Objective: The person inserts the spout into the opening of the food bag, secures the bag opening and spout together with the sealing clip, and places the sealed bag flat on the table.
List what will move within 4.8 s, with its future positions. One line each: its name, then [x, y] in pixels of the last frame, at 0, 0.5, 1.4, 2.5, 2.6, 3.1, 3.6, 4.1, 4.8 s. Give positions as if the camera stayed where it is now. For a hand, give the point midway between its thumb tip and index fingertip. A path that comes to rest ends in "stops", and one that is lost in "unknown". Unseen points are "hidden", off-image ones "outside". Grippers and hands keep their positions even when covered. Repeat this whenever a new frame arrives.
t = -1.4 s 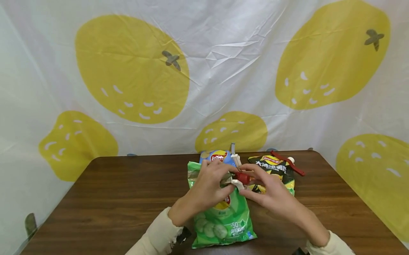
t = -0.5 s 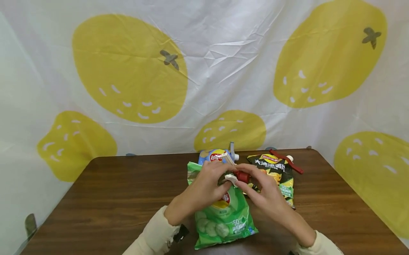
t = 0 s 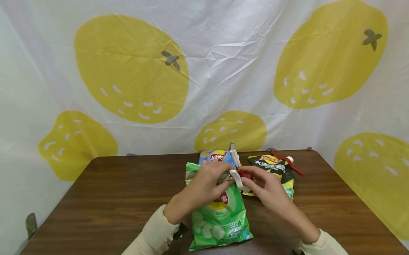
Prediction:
green Lay's chip bag: [219, 210] [210, 209] [202, 199] [207, 197] [208, 197] [206, 198] [208, 202] [209, 203] [212, 203]
white sealing clip: [237, 178] [253, 208] [246, 208] stops
red spout with cap: [246, 177] [259, 202] [237, 177] [235, 178] [234, 178] [234, 177] [233, 178] [233, 183] [236, 183]
left hand: [237, 175] [225, 169] [218, 168] [224, 167] [225, 167] [224, 164] [229, 170] [228, 179] [231, 179]
right hand: [241, 171] [252, 202] [240, 174] [235, 175] [235, 175] [234, 173] [234, 174] [231, 178] [232, 180]

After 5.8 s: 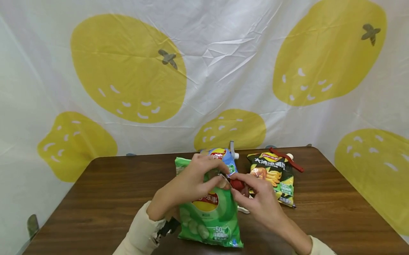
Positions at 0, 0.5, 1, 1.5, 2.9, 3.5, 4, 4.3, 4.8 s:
green Lay's chip bag: [208, 205] [210, 205] [216, 208] [209, 210] [201, 213] [202, 213] [200, 209] [198, 208] [197, 208]
white sealing clip: [243, 210] [243, 210] [243, 210] [243, 210] [243, 210] [243, 210] [233, 199] [235, 201] [243, 208]
red spout with cap: [236, 185] [237, 186] [237, 182] [225, 182] [225, 185] [224, 185] [220, 181] [218, 179] [217, 178]
left hand: [228, 174] [229, 169] [231, 181] [220, 181] [221, 183] [222, 184] [218, 180] stops
right hand: [231, 181] [231, 183] [234, 178] [223, 178] [226, 182] [227, 180] [240, 207] [244, 208] [253, 214]

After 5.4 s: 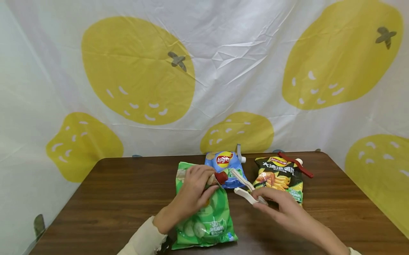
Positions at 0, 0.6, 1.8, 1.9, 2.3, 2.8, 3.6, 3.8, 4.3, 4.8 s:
white sealing clip: [247, 190] [222, 191] [226, 183] [227, 183] [221, 183] [219, 185] [222, 183] stops
red spout with cap: [220, 178] [226, 181] [232, 181] [232, 181] [228, 182] [227, 182] [231, 184] [232, 183] [231, 186] [234, 187]
left hand: [220, 178] [223, 180] [225, 184] [225, 184] [225, 183] [225, 181] [225, 188] [225, 186] [210, 168] [211, 175]
right hand: [251, 199] [226, 193] [234, 176] [233, 176] [231, 178] [226, 180] stops

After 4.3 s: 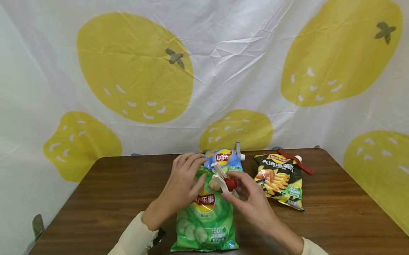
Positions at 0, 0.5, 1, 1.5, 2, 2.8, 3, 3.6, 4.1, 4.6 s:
green Lay's chip bag: [205, 210] [205, 212] [209, 212] [209, 215] [208, 215] [204, 210] [201, 199] [194, 200] [175, 189] [169, 175]
white sealing clip: [222, 182] [224, 183] [226, 181] [223, 182] [220, 182] [214, 174] [215, 171] [210, 170] [192, 162] [188, 158]
red spout with cap: [231, 183] [233, 185] [236, 182] [234, 186] [233, 188] [228, 181] [229, 174] [220, 173] [198, 162] [193, 157]
left hand: [210, 166] [211, 173] [213, 175] [217, 177] [222, 179] [216, 171] [197, 162] [187, 194] [168, 185] [162, 171]
right hand: [225, 181] [225, 181] [228, 179] [226, 183] [224, 184] [218, 176] [218, 172] [217, 170] [199, 202] [187, 200]

